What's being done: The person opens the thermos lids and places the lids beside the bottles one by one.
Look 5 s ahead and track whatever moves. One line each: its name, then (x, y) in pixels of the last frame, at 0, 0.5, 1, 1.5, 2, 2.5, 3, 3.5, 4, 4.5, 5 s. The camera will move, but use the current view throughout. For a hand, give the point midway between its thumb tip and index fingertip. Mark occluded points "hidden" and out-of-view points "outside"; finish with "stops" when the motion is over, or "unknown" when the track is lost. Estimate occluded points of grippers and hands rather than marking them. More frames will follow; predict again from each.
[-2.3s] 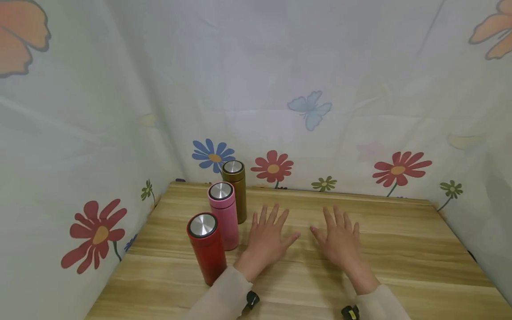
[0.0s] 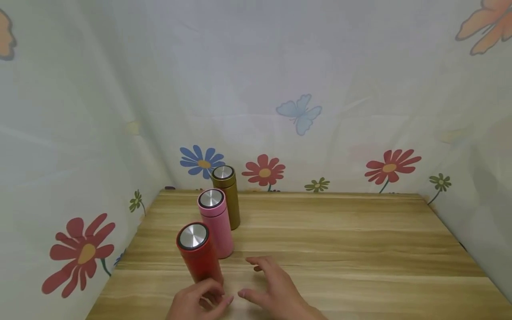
red thermos bottle: (201, 262) (201, 262) (201, 262) (200, 263) (199, 263) (201, 261) (216, 255) (235, 247) (258, 241) (277, 236) (291, 233)
red thermos lid with silver top: (193, 236) (193, 236) (193, 236) (191, 238) (191, 238) (194, 236) (210, 230) (232, 223) (256, 215) (277, 209) (294, 206)
left hand: (226, 292) (198, 290) (193, 269) (200, 261) (199, 261) (200, 261) (213, 253) (233, 249) (253, 240) (269, 233) (284, 231)
right hand: (238, 270) (223, 270) (211, 265) (204, 261) (203, 261) (204, 261) (217, 253) (235, 247) (256, 240) (274, 236) (289, 234)

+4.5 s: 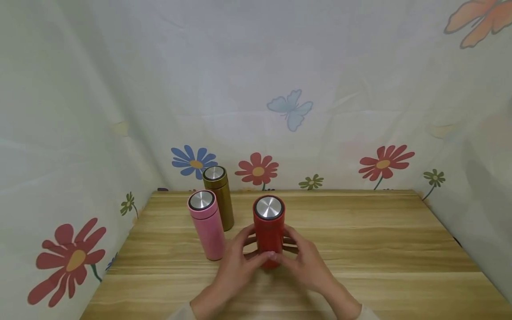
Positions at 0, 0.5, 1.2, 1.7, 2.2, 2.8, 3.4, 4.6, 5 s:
red thermos bottle: (270, 236) (284, 232) (292, 234) (293, 235) stops
red thermos lid with silver top: (269, 209) (286, 205) (294, 205) (295, 208) stops
left hand: (262, 233) (277, 231) (284, 230) (284, 232) (285, 233) (289, 232) stops
right hand: (267, 236) (282, 234) (290, 234) (290, 236) (290, 237) (293, 238) (289, 242) (284, 214) (280, 210)

